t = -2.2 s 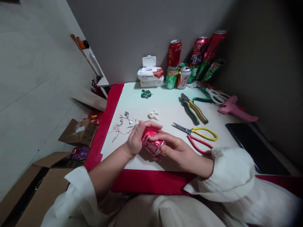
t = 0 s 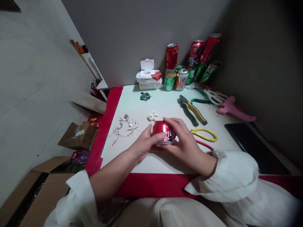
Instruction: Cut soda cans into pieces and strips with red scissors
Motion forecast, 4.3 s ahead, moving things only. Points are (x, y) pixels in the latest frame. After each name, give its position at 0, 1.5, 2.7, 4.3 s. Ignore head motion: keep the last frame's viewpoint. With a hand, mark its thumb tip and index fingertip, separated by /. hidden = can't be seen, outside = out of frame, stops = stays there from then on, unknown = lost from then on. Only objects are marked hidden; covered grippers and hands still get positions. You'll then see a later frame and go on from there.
left hand: (165, 133)/(163, 125) (163, 143)/(158, 119) (171, 151)/(165, 127) unknown
right hand: (159, 142)/(161, 119) (167, 133)/(164, 127) (174, 131)/(175, 134) (172, 129)/(171, 132)

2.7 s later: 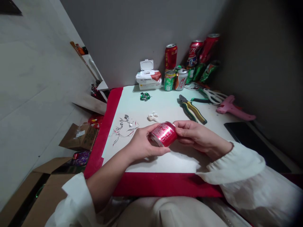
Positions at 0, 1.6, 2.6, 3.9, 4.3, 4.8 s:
shortened red cola can: (164, 134) (160, 131) (160, 132) (161, 140) (161, 136) (159, 136)
right hand: (174, 130)/(175, 133) (172, 128)/(171, 131) (169, 137)/(168, 142) (172, 146)/(166, 147) (168, 140)/(166, 145) (162, 147)/(161, 152)

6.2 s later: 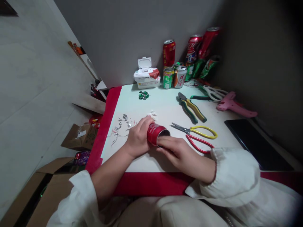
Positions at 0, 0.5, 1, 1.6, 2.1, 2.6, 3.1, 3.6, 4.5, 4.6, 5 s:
shortened red cola can: (157, 135) (157, 133) (157, 129) (161, 131) (159, 128) (155, 132) (154, 132) (151, 137) (151, 134) (152, 131) (149, 135)
left hand: (157, 136)/(156, 123) (161, 147)/(160, 122) (163, 143)/(157, 119) (162, 143)/(162, 126) (162, 145)/(152, 111) (158, 134)/(156, 120) (156, 133)/(153, 120) (154, 136)/(152, 127) (144, 132)/(139, 108) (143, 131)/(139, 108) (153, 132)/(149, 117)
right hand: (157, 148)/(158, 154) (164, 133)/(167, 143) (156, 148)/(160, 114) (164, 145)/(161, 117) (161, 136)/(159, 115) (162, 139)/(158, 119) (159, 140)/(159, 124) (161, 140)/(153, 127) (163, 145)/(158, 124) (162, 144)/(159, 124) (159, 145)/(157, 130)

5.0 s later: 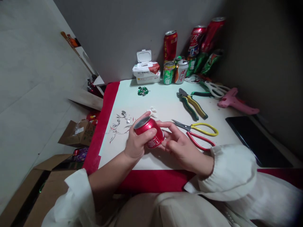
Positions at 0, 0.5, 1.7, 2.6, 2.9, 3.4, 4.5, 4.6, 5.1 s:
left hand: (154, 129)/(149, 114) (151, 135)/(149, 119) (149, 132)/(150, 123) (146, 122)/(152, 125) (146, 123)/(152, 125) (146, 124)/(151, 123) (144, 122)/(155, 125) stops
right hand: (160, 143)/(158, 127) (155, 146)/(156, 130) (157, 146)/(154, 130) (159, 150)/(144, 138) (157, 147)/(145, 140) (156, 148)/(154, 120) (157, 145)/(148, 131) stops

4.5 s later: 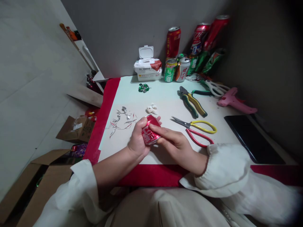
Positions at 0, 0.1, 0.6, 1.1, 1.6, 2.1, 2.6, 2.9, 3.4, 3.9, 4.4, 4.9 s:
shortened red cola can: (151, 130) (151, 130) (151, 130) (151, 120) (162, 126) (164, 132) (165, 135) (163, 135) (167, 107) (157, 119) (158, 120) (155, 120)
left hand: (145, 116)/(155, 120) (145, 116)/(155, 120) (145, 116)/(155, 120) (162, 128)/(160, 120) (171, 144)/(168, 118) (169, 147)/(159, 112) (172, 151)/(161, 113) (167, 155)/(176, 128) (151, 112)/(165, 119) (150, 110)/(160, 119) (153, 113)/(160, 118) (148, 110)/(160, 115)
right hand: (157, 139)/(149, 125) (157, 139)/(150, 126) (156, 139)/(149, 126) (160, 133)/(152, 117) (167, 132)/(162, 122) (167, 141)/(167, 138) (167, 144)/(169, 150) (174, 134)/(169, 134) (174, 99)/(178, 107) (157, 124)/(153, 124) (159, 124)/(157, 121) (162, 121)/(161, 119)

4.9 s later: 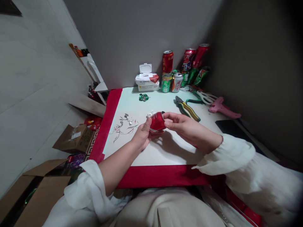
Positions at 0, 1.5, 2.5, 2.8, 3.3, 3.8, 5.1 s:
shortened red cola can: (157, 123) (167, 107) (158, 97) (157, 101) (156, 123) (160, 129) (156, 100)
left hand: (150, 115)/(160, 120) (157, 128)/(164, 127) (162, 129)/(165, 127) (162, 124)/(158, 117) (162, 127)/(159, 122) (164, 133)/(164, 127) (162, 133)/(164, 130)
right hand: (163, 122)/(161, 121) (172, 110)/(165, 95) (155, 103)/(155, 92) (152, 101)/(154, 98) (162, 117)/(160, 118) (160, 125)/(165, 132) (162, 98)/(158, 98)

